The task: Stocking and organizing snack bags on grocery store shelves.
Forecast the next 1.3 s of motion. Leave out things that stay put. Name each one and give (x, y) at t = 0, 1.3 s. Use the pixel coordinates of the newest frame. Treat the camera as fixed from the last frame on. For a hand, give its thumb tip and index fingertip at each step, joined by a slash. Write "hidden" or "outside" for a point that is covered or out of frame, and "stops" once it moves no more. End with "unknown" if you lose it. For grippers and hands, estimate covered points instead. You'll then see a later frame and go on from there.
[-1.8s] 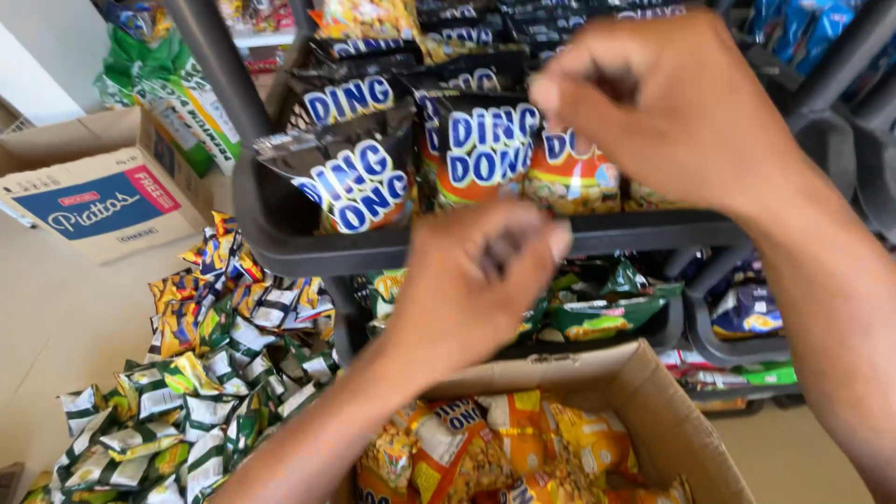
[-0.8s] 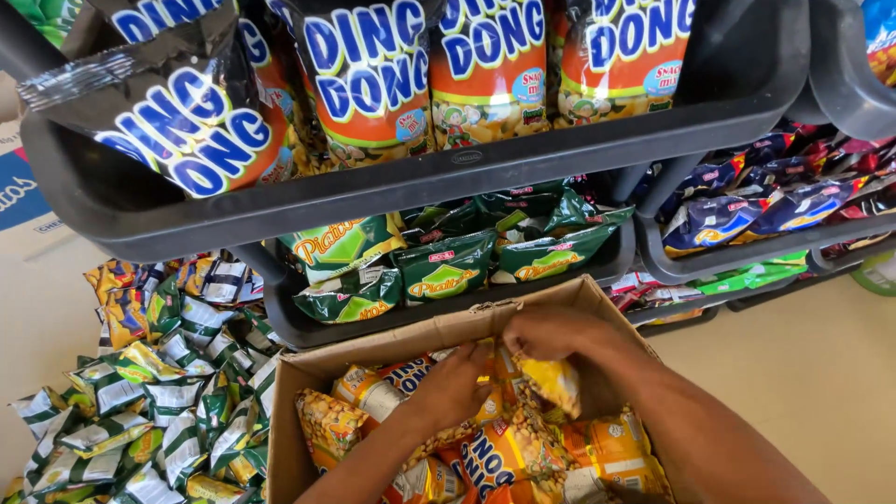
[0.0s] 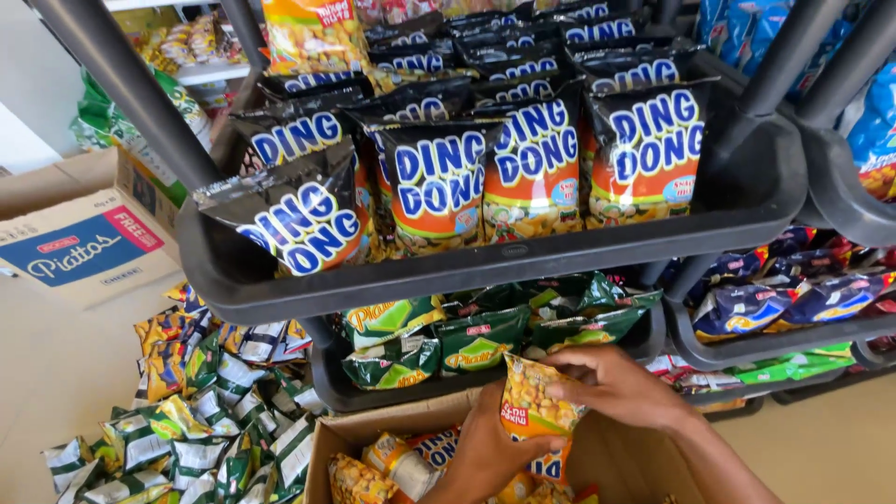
left hand: (558, 444)/(523, 382) (528, 413)/(509, 366)

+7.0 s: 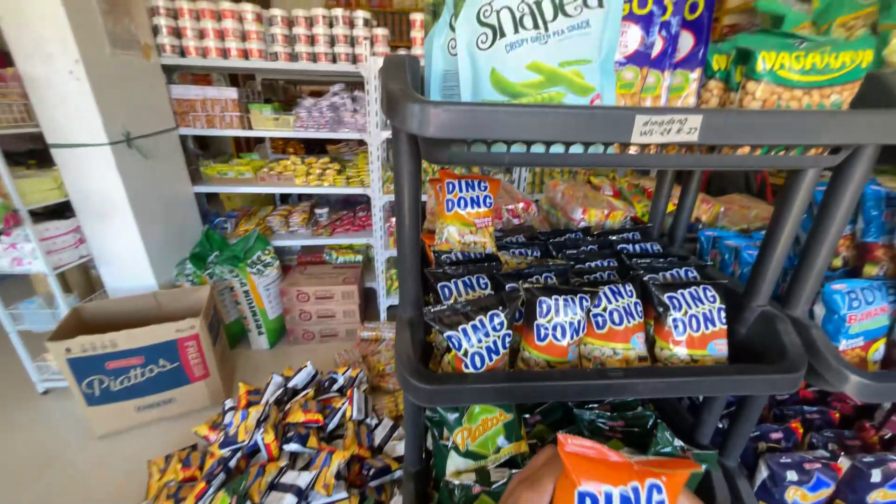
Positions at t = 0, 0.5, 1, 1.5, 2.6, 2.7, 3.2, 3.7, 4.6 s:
orange Ding Dong mixed nuts bag: (623, 480) (554, 242) (467, 211) (472, 221) hidden hidden hidden (464, 239) (464, 239)
right hand: (682, 487)/(668, 448) (573, 229)/(570, 246) (476, 211)/(475, 206) (479, 228)/(484, 230) outside outside outside outside outside

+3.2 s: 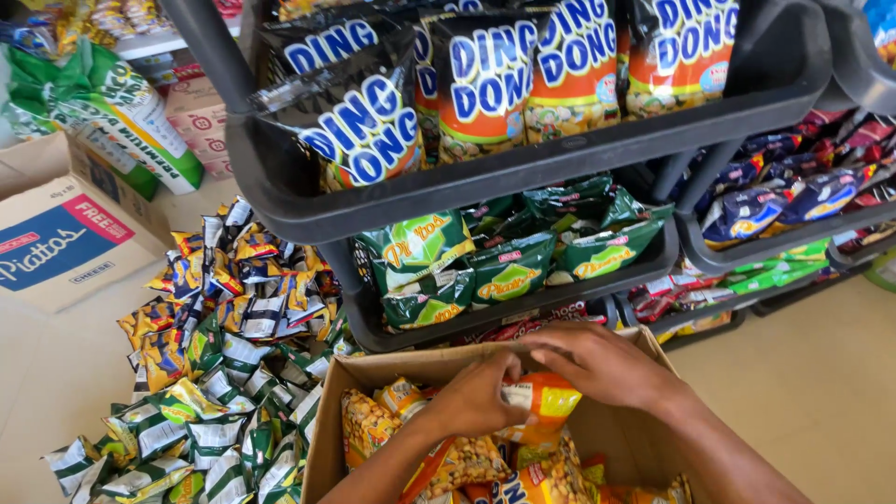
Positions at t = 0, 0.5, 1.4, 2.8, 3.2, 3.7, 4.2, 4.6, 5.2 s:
orange Ding Dong mixed nuts bag: (539, 406) (513, 377) (518, 334) hidden hidden outside outside outside outside
left hand: (531, 420)/(513, 378) (481, 317)/(506, 335) (476, 331)/(470, 308) unknown
right hand: (539, 362)/(526, 344) (536, 400)/(513, 326) (579, 290)/(559, 270) unknown

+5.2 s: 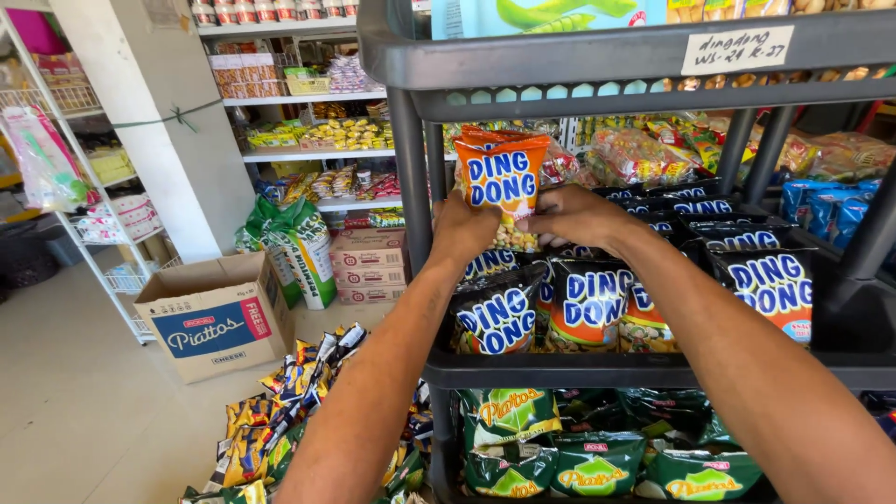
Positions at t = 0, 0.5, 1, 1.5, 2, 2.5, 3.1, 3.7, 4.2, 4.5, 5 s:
orange Ding Dong mixed nuts bag: (501, 188) (493, 188) (495, 188) (496, 192) (505, 257) stops
left hand: (495, 212)/(483, 203) (477, 144)/(465, 171) (458, 135)/(453, 163) (474, 143)/(440, 162) (521, 227)/(486, 194) outside outside outside outside/(541, 473) outside/(590, 503) (547, 496)/(559, 496)
right hand: (520, 223)/(521, 222) (487, 209)/(479, 195) (521, 137)/(512, 151) (515, 141)/(511, 161) (570, 196)/(576, 175) outside outside outside outside/(603, 503) (627, 495)/(620, 467) (624, 499)/(602, 473)

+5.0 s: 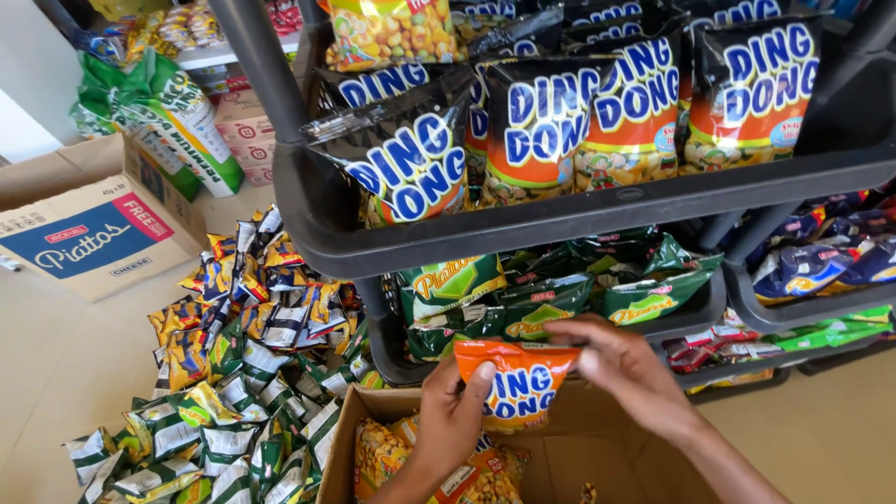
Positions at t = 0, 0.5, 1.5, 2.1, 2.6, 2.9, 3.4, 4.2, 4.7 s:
orange Ding Dong mixed nuts bag: (515, 385) (531, 402) (520, 350) outside outside outside outside outside outside
left hand: (490, 366)/(504, 362) (545, 421)/(525, 366) (510, 378)/(495, 312) outside outside (359, 30)/(341, 1) (372, 56)/(345, 34) (378, 25)/outside (381, 20)/outside
right hand: (574, 359)/(549, 333) (561, 351)/(551, 354) (546, 393)/(534, 325) outside outside (423, 59)/(424, 29) (428, 64)/(447, 39) (409, 107)/(390, 80) (423, 202)/(401, 176)

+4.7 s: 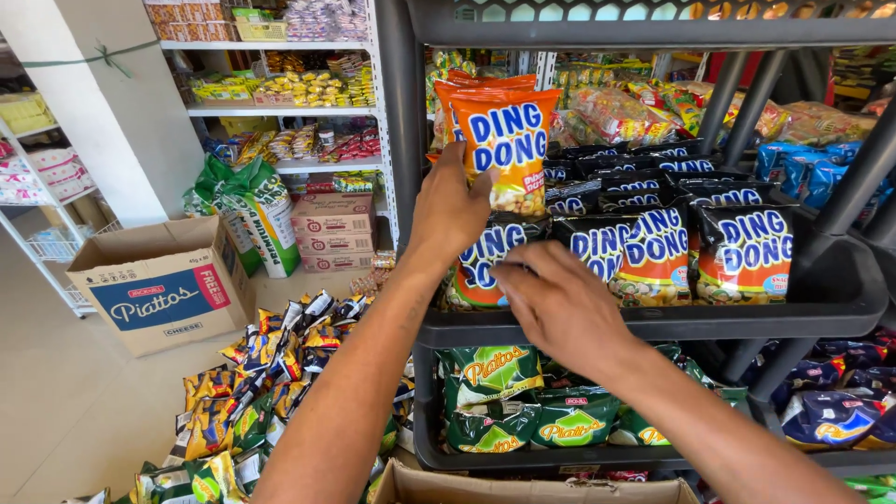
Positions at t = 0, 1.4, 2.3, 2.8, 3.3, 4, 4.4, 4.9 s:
orange Ding Dong mixed nuts bag: (505, 151) (500, 172) (490, 170) (489, 180) stops
orange Ding Dong mixed nuts bag: hidden hidden hidden hidden outside outside (548, 457) (607, 476)
left hand: (491, 175)/(468, 150) (482, 188)/(445, 145) (477, 193)/(452, 184) (626, 382)/(608, 370) outside outside outside/(556, 437) outside/(550, 417)
right hand: (508, 291)/(496, 271) (514, 202)/(533, 206) (524, 189)/(531, 179) (639, 321)/(631, 327) (571, 485)/(593, 498) (577, 480)/(600, 499) (636, 443)/(626, 490) (630, 458)/(606, 439)

